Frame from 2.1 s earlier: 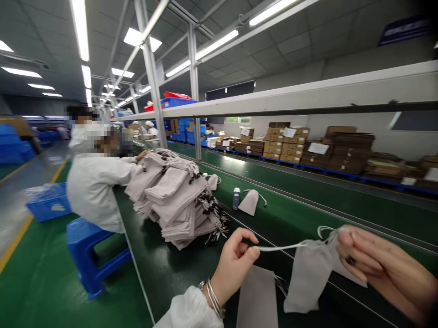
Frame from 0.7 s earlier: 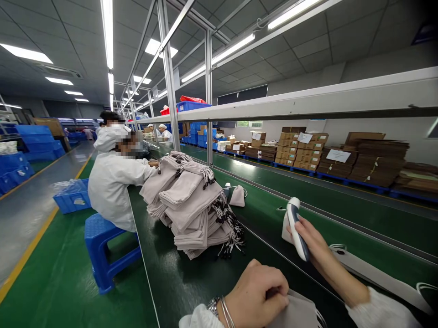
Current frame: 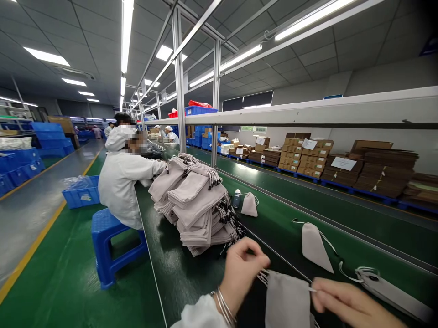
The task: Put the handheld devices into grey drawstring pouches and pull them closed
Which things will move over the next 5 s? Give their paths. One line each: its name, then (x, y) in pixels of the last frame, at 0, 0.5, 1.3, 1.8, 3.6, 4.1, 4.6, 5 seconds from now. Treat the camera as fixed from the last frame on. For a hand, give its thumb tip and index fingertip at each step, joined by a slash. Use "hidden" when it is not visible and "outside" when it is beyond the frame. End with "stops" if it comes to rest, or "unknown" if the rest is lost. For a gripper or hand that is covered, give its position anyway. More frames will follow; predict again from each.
grey drawstring pouch: (287, 302) (394, 279) (365, 293) (365, 293) hidden hidden hidden hidden
grey drawstring pouch: hidden (296, 319) (296, 319) (300, 315) hidden outside (413, 288) outside
left hand: (272, 258)/(260, 259) (275, 298)/(284, 291) (283, 309)/(290, 304) (276, 301)/(282, 298) unknown
right hand: (315, 291)/(321, 314) (387, 240)/(367, 233) (293, 269)/(286, 271) (292, 271)/(285, 273) unknown

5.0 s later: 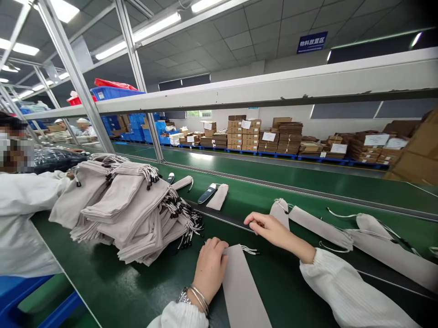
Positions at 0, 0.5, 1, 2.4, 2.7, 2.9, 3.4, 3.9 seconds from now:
blue and white handheld device: (207, 193) (207, 193) (217, 200) hidden hidden hidden hidden hidden
grey drawstring pouch: (242, 292) (242, 292) (239, 261) (257, 255) (274, 232) (287, 215) stops
blue and white handheld device: (170, 179) (170, 179) (170, 179) (170, 179) (170, 179) (170, 179) (201, 189) (241, 205)
grey drawstring pouch: hidden hidden hidden (230, 278) (230, 278) (230, 278) (238, 279) (247, 280)
left hand: (220, 257)/(230, 251) (221, 255)/(227, 260) (229, 265)/(233, 257) (217, 240)/(218, 239) (230, 261)/(237, 243) (232, 262)/(239, 254) unknown
right hand: (251, 223)/(246, 225) (222, 207)/(220, 204) (214, 200)/(222, 192) unknown

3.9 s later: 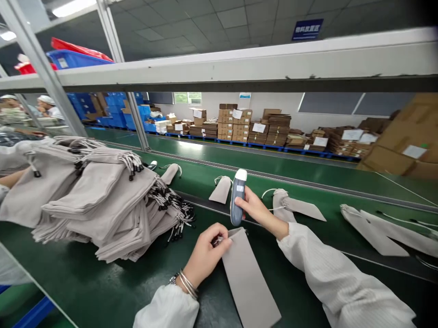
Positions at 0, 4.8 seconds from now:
left hand: (230, 239)/(226, 245) (223, 246)/(221, 245)
right hand: (231, 197)/(232, 193) (262, 246)/(256, 229)

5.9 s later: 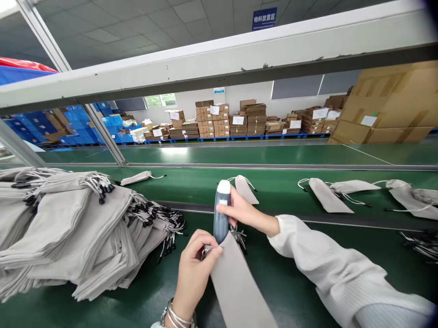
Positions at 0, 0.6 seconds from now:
grey drawstring pouch: (238, 287) (260, 274)
left hand: (219, 246)/(217, 253) (205, 239)/(200, 234)
right hand: (214, 208)/(218, 195) (291, 200)/(295, 219)

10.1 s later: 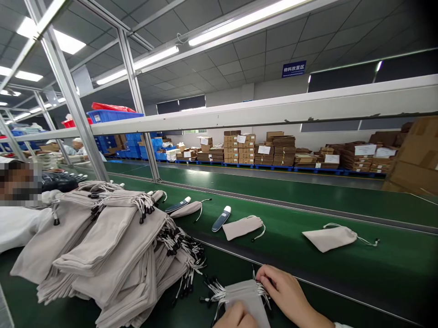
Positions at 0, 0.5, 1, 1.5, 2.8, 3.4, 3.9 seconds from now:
blue and white handheld device: (221, 219) (221, 219) (236, 224) (252, 251) hidden hidden hidden
grey drawstring pouch: (248, 303) (248, 303) (248, 303) (251, 317) hidden (266, 227) (266, 227)
blue and white handheld device: (178, 205) (178, 205) (178, 205) (178, 205) (178, 205) (217, 218) (239, 274)
grey drawstring pouch: hidden hidden hidden hidden (250, 320) (251, 308) (260, 322)
right hand: (262, 276)/(259, 284) (263, 267)/(258, 268) (234, 219)/(240, 211) (253, 225)/(254, 218) (250, 213)/(246, 204) (225, 207)/(228, 207) (263, 251)/(255, 243)

